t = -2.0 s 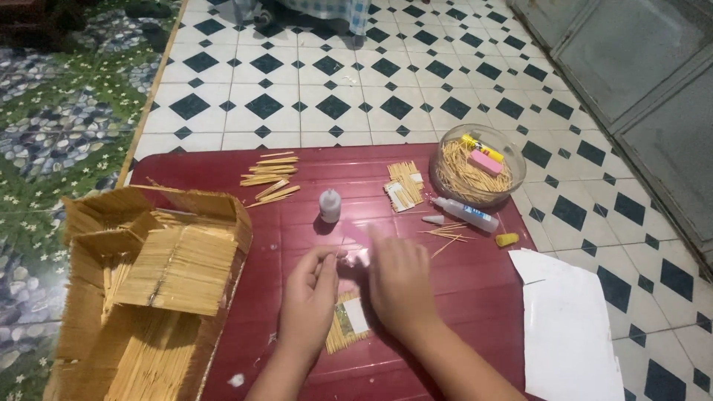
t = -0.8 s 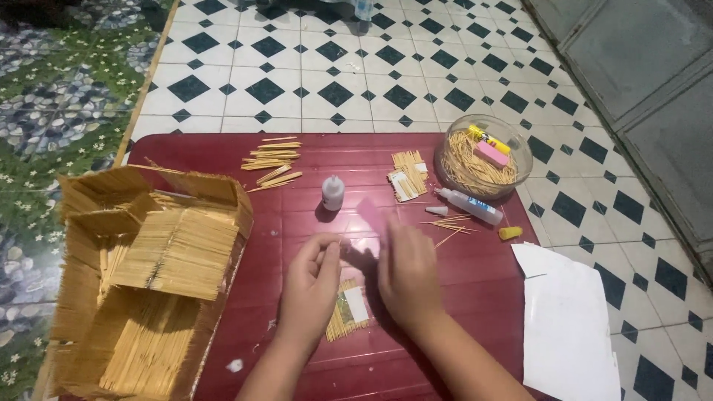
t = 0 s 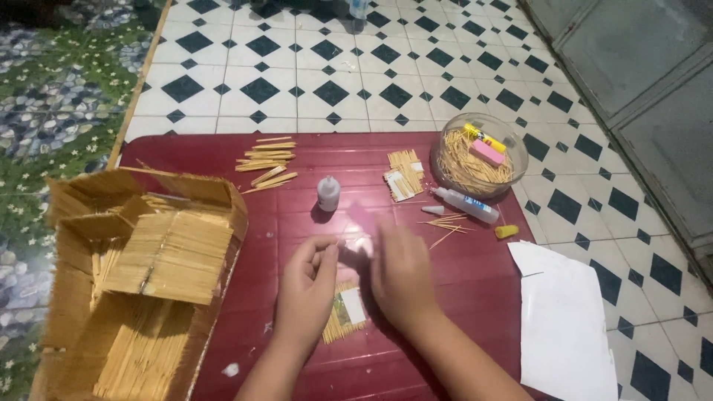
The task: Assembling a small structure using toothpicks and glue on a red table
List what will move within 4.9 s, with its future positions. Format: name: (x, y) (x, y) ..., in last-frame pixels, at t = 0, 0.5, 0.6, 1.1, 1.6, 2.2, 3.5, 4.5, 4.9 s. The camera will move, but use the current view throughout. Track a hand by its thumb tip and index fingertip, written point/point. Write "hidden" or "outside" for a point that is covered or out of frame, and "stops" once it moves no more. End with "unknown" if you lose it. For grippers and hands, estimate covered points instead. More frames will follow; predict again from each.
pink sanding block: (363, 219) (345, 231) (377, 212) (363, 230) (344, 236) (339, 238) (362, 229) (341, 242) (374, 217)
right hand: (381, 247)/(372, 221) (351, 252)/(358, 221) (388, 241)/(388, 208) (362, 251)/(365, 220) (336, 267)/(359, 224) (351, 258)/(354, 227) (378, 248)/(366, 230) (366, 256)/(357, 235) (385, 242)/(386, 216)

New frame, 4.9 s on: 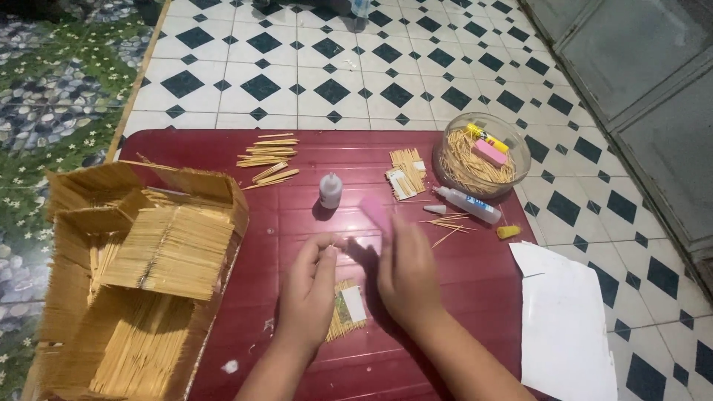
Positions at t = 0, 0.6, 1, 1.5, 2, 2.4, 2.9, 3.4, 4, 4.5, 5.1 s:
pink sanding block: (377, 215) (371, 214) (346, 234) (382, 211) (369, 215) (376, 215) (377, 209) (351, 229) (371, 210) (359, 230) (377, 215)
right hand: (387, 240)/(388, 214) (385, 240)/(383, 216) (374, 256)/(364, 229) (394, 237)/(390, 216) (381, 241)/(380, 218) (388, 242)/(389, 212) (388, 237)/(389, 210) (375, 248)/(367, 226) (385, 241)/(384, 213) (369, 250)/(367, 220) (381, 242)/(383, 213)

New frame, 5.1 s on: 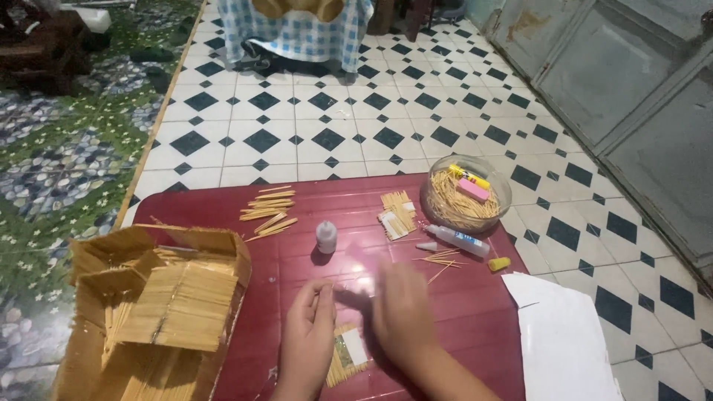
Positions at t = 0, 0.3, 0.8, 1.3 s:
pink sanding block: (371, 260) (372, 252) (362, 281) hidden
left hand: (330, 290)/(341, 291) (333, 290)/(347, 292) (327, 287)/(340, 287) (345, 304)/(349, 298)
right hand: (376, 284)/(376, 257) (386, 276)/(382, 261) (369, 297)/(375, 275) (341, 324)/(348, 277)

